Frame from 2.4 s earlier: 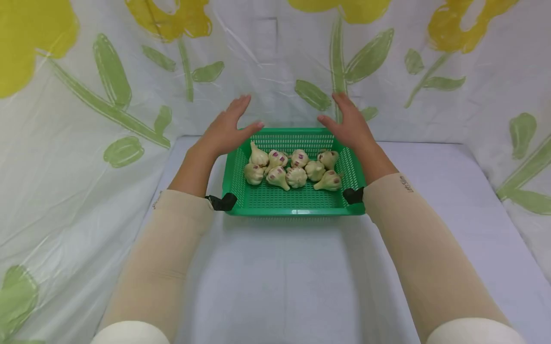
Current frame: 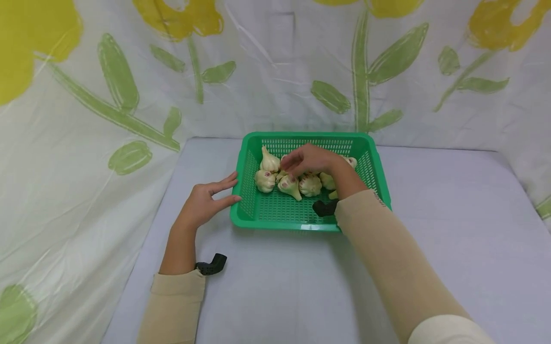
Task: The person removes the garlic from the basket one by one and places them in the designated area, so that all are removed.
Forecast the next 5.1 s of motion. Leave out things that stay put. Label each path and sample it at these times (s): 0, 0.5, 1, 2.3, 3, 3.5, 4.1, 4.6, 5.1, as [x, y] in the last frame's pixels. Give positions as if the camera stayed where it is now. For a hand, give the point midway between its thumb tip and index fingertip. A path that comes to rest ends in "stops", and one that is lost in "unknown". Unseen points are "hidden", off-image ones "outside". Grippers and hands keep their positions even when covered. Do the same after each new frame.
garlic bulb with purple spots: [289, 186] [289, 186] [287, 190] [286, 190] [290, 191] [288, 190] [284, 179] [282, 167] [281, 156]
right hand: [281, 172] [282, 179] [281, 185] [282, 187] [284, 190] [282, 188] [278, 175] [277, 163] [277, 152]

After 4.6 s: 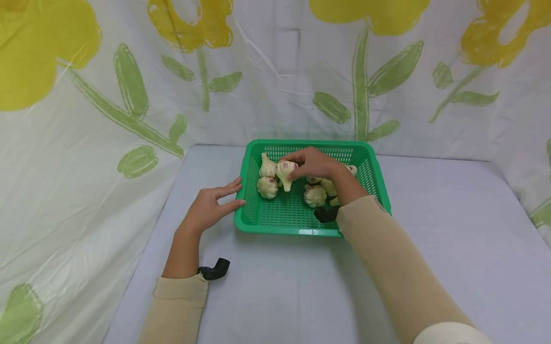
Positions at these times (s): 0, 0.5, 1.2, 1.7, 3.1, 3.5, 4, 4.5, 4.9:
garlic bulb with purple spots: [286, 172] [286, 161] [296, 144] [309, 140] [396, 131] [410, 144] [426, 161] [430, 172] [429, 174]
right hand: [280, 169] [280, 158] [290, 141] [304, 136] [393, 128] [407, 140] [422, 157] [428, 168] [427, 170]

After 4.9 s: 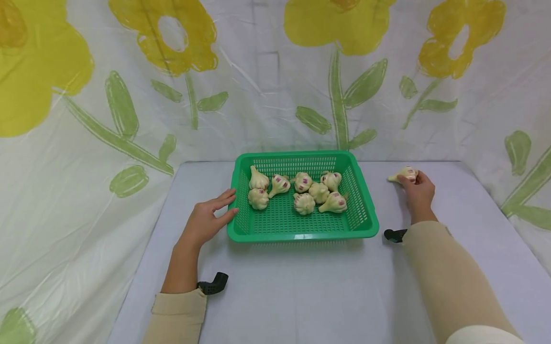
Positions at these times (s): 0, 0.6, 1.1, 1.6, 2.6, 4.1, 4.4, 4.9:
right hand: [403, 172] [401, 174] [400, 174] [410, 170] [397, 180] [302, 169] [291, 168] [275, 170]

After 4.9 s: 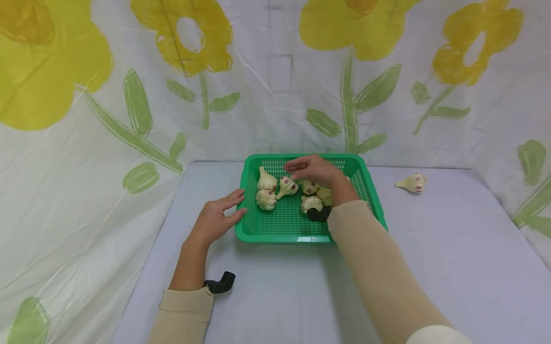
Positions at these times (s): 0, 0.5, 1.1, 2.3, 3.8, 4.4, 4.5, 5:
garlic bulb with purple spots: [288, 186] [288, 186] [288, 186] [284, 189] [283, 178] [283, 175] stops
right hand: [285, 172] [282, 175] [281, 182] [278, 189] [277, 175] [277, 173] [277, 172] [277, 168]

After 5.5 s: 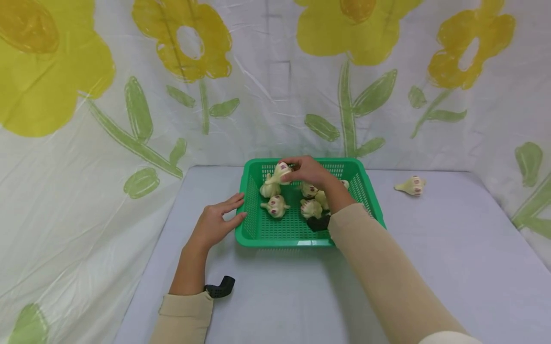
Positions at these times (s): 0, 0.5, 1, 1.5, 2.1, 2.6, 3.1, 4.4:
garlic bulb with purple spots: [282, 172] [296, 162] [331, 145] [372, 147] [412, 155] [430, 167] [449, 176] [441, 193]
right hand: [276, 170] [291, 160] [328, 141] [369, 141] [408, 150] [428, 160] [446, 170] [442, 187]

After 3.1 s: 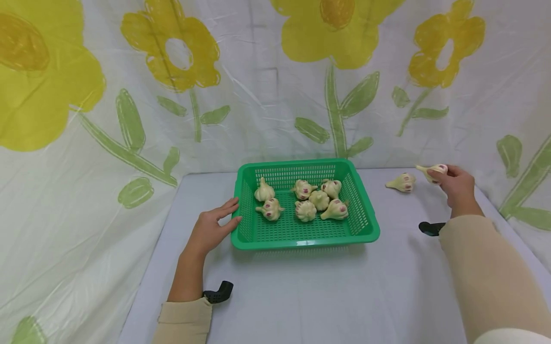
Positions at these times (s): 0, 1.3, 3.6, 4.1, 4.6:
garlic bulb with purple spots: [436, 172] [429, 188] stops
right hand: [432, 166] [430, 183] [431, 183] [435, 178] [423, 180]

